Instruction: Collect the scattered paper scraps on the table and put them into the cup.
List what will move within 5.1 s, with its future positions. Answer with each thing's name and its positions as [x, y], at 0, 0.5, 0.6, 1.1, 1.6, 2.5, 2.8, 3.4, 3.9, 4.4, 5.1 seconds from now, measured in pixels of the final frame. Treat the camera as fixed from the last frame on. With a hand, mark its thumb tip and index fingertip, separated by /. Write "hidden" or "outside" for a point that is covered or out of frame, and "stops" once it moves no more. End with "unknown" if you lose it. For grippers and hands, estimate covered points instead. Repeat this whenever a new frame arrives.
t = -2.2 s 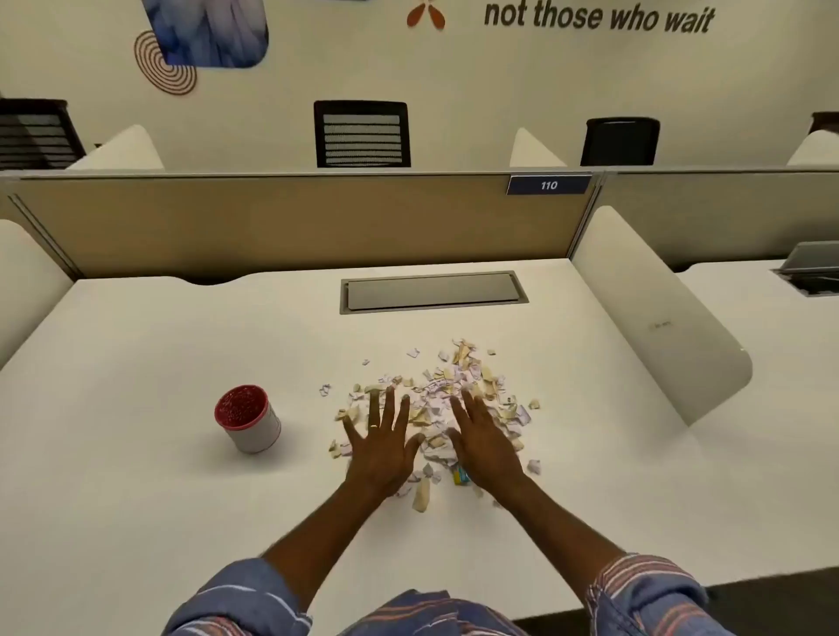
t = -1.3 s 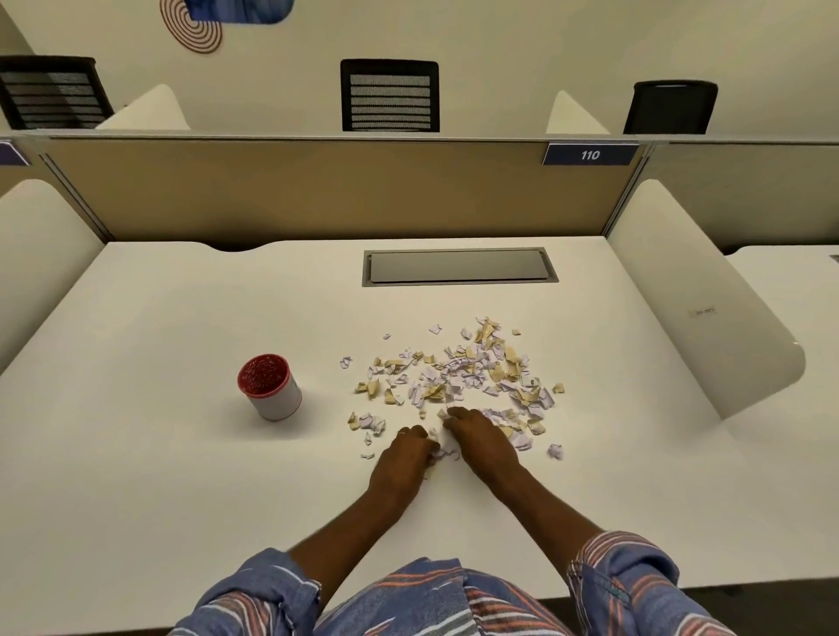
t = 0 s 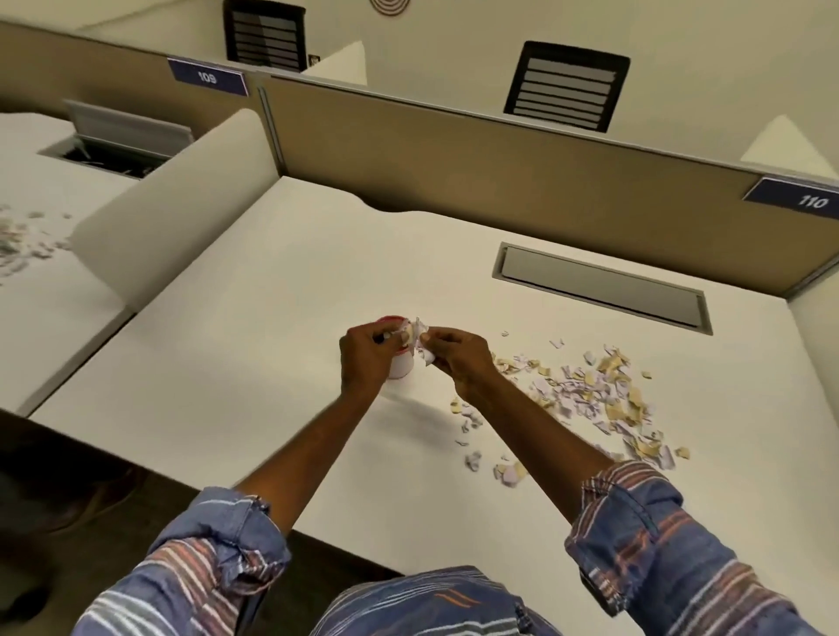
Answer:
handful of paper scraps: [416, 337] [396, 325] [394, 326] [394, 326] hidden hidden hidden hidden hidden hidden hidden
handful of paper scraps: [467, 416] [467, 416] [467, 416] [467, 416] [467, 416] [474, 432] [478, 433] [464, 389] [401, 328] hidden hidden
handful of paper scraps: hidden hidden hidden hidden hidden [530, 432] [534, 438] [517, 408] [448, 343] [402, 324] [395, 339]
left hand: [406, 334]/[399, 323] [390, 325]/[387, 317] [390, 323]/[389, 316] [387, 326]/[396, 322] [434, 357]/[438, 347] [482, 444]/[486, 439] [487, 437]/[493, 431] [465, 387]/[469, 378] [398, 323]/[403, 313] [374, 325]/[387, 300] [386, 327]/[394, 315]
right hand: [422, 341]/[422, 337] [400, 317]/[403, 314] [399, 319]/[402, 317] [411, 319]/[403, 320] [457, 359]/[458, 354] [547, 453]/[530, 434] [543, 448]/[534, 440] [518, 408]/[513, 403] [454, 348]/[450, 345] [415, 332]/[409, 327] [419, 332]/[412, 327]

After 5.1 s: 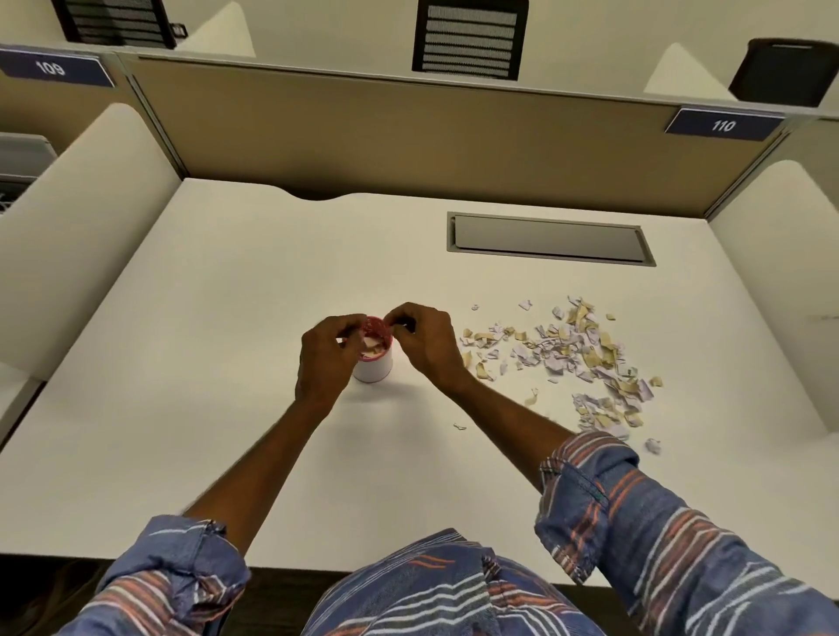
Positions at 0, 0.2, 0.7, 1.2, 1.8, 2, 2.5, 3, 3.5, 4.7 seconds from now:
paper scraps with blue-green piece: hidden [581, 448] [581, 448] [576, 447] [555, 440] [548, 437] [532, 431] [470, 385] [373, 334] [376, 344]
handful of paper scraps: [600, 412] [600, 412] [600, 412] [600, 412] [610, 421] [603, 423] [582, 429] [578, 425] [538, 398] [367, 329]
left hand: [361, 334]/[366, 319] [401, 355]/[407, 346] [495, 446]/[486, 405] [539, 468]/[540, 421] [589, 470]/[599, 439] [572, 453]/[585, 441] [552, 443]/[544, 434] [477, 386]/[476, 374] [375, 334]/[371, 322] [353, 330]/[355, 314]
right hand: [397, 331]/[388, 327] [441, 369]/[443, 366] [524, 461]/[521, 432] [588, 456]/[585, 439] [613, 459]/[628, 422] [606, 447]/[606, 408] [597, 450]/[581, 432] [577, 428]/[576, 422] [532, 392]/[530, 393] [371, 325]/[368, 319]

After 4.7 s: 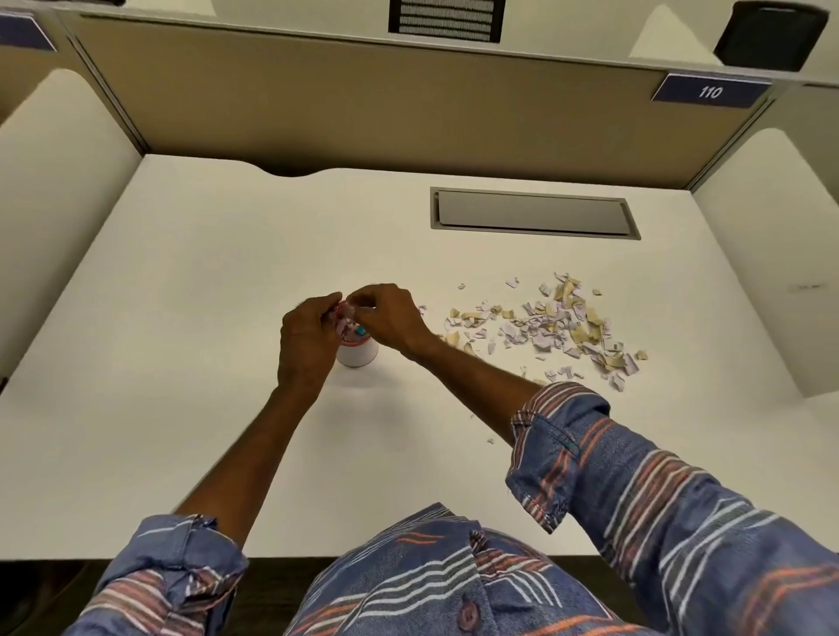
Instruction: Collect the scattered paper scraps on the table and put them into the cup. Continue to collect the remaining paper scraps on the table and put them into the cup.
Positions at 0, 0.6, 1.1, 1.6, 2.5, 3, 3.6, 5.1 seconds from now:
handful of paper scraps: hidden hidden hidden hidden [496, 416] [480, 416] [466, 395] [343, 315]
handful of paper scraps: hidden [594, 435] [598, 434] [540, 404] [569, 445] [568, 443] [536, 401] [360, 310]
left hand: [336, 314]/[337, 298] [390, 326]/[391, 302] [499, 436]/[483, 388] [505, 436]/[512, 403] [486, 430]/[512, 417] [487, 424]/[496, 413] [469, 395]/[480, 383] [340, 322]/[343, 284]
right hand: [354, 309]/[352, 302] [446, 332]/[448, 325] [593, 433]/[622, 416] [525, 417]/[525, 389] [571, 471]/[547, 440] [563, 450]/[544, 434] [516, 400]/[512, 396] [361, 319]/[354, 302]

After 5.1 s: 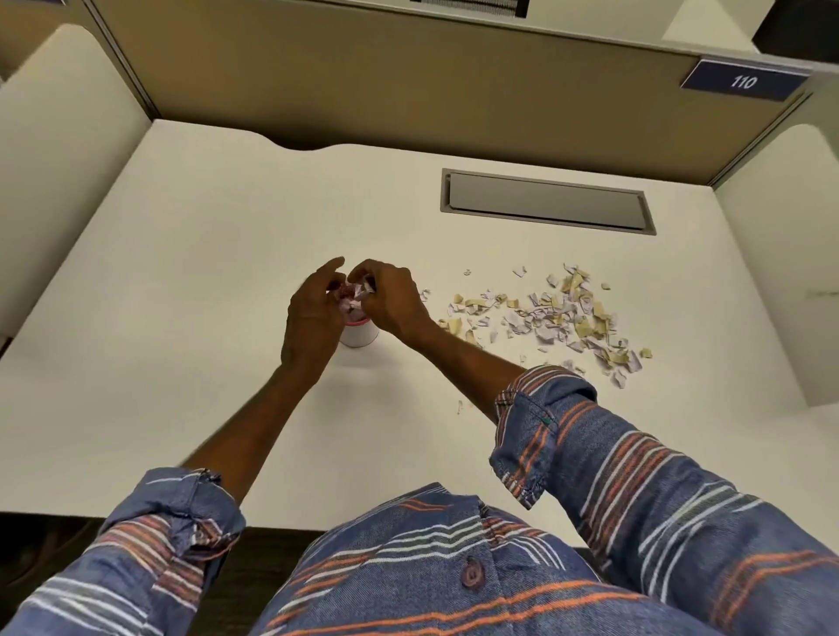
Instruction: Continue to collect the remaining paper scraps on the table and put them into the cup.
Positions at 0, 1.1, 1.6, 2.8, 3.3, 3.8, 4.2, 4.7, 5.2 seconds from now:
handful of paper scraps: [467, 332] [467, 332] [467, 333] [469, 343] [488, 353] [482, 392] [488, 394] stops
handful of paper scraps: hidden hidden hidden hidden hidden [563, 408] [554, 407] [552, 424] [563, 436]
left hand: [341, 301]/[346, 262] [433, 344]/[448, 326] [479, 350]/[483, 322] [487, 362]/[466, 313] [496, 363]/[501, 341] [483, 408]/[483, 368] [504, 413]/[489, 360] [495, 414]/[500, 392] [496, 423]/[509, 410]
right hand: [362, 300]/[356, 282] [499, 437]/[491, 421] [615, 440]/[615, 421] [534, 407]/[531, 393] [535, 364]/[542, 328] [583, 422]/[596, 405] [536, 422]/[569, 377] [546, 442]/[540, 418] [584, 462]/[557, 432]

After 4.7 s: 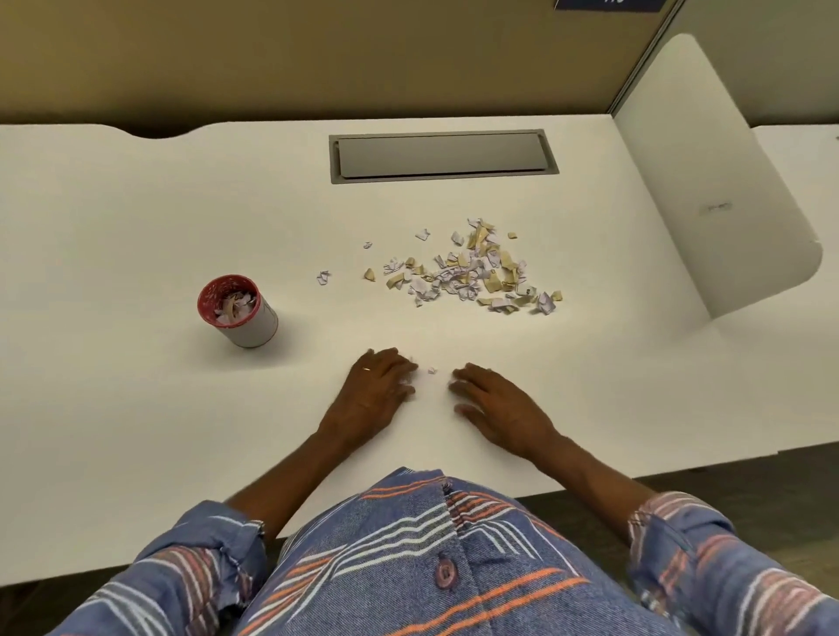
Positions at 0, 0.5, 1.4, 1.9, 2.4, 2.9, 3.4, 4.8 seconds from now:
handful of paper scraps: [404, 370] [402, 371] [379, 347] [234, 298] [233, 301] [226, 304] hidden hidden
handful of paper scraps: [465, 387] [480, 396] [457, 371] [445, 368] [435, 369] [320, 326] [224, 290] hidden
left hand: [407, 387]/[410, 365] [409, 397]/[422, 381] [374, 345]/[379, 336] [235, 294]/[241, 287] [237, 301]/[249, 292] [228, 304]/[237, 289] [203, 298]/[212, 281] [315, 318]/[326, 299]
right hand: [461, 405]/[455, 382] [503, 416]/[473, 393] [457, 366]/[455, 362] [448, 368]/[443, 360] [434, 369]/[431, 359] [320, 323]/[320, 320] [238, 290]/[223, 277] [455, 425]/[443, 407]

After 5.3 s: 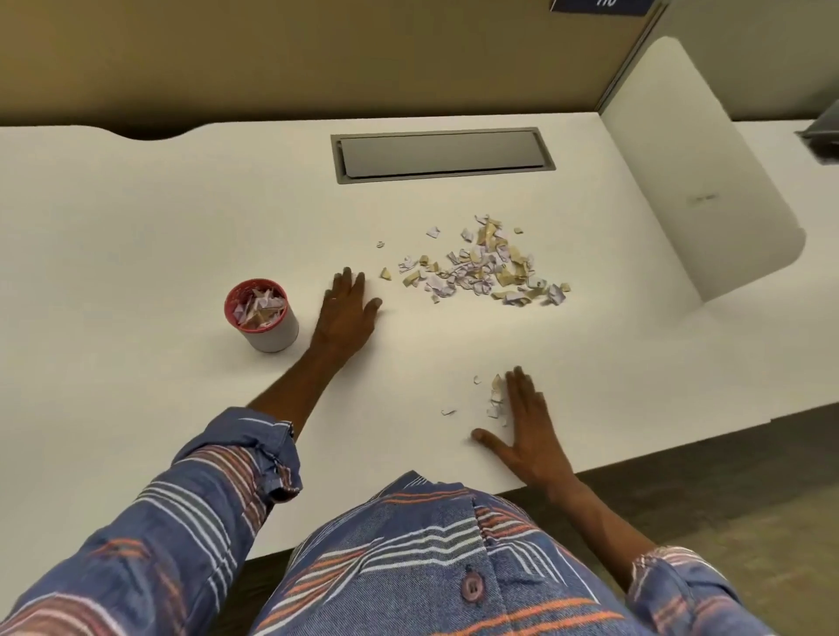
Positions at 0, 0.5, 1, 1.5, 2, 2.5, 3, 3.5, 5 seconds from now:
handful of paper scraps: hidden hidden [422, 270] [427, 278] [457, 355] [446, 387] [439, 389] [429, 394] [270, 310]
handful of paper scraps: hidden [541, 292] [530, 325] [521, 375] [510, 387] [521, 382] [497, 392] [513, 403] [498, 379]
left hand: [374, 299]/[355, 274] [422, 409]/[424, 381] [430, 387]/[426, 359] [437, 296]/[418, 261] [457, 379]/[450, 353] [454, 402]/[430, 360] [438, 400]/[446, 385] [403, 416]/[429, 392] [266, 309]/[274, 296]
right hand: [478, 431]/[513, 374] [456, 400]/[441, 377] [526, 344]/[518, 327] [535, 372]/[546, 331] [496, 330]/[498, 300] [544, 405]/[551, 358] [503, 399]/[485, 386] [540, 420]/[507, 397] [490, 379]/[491, 375]

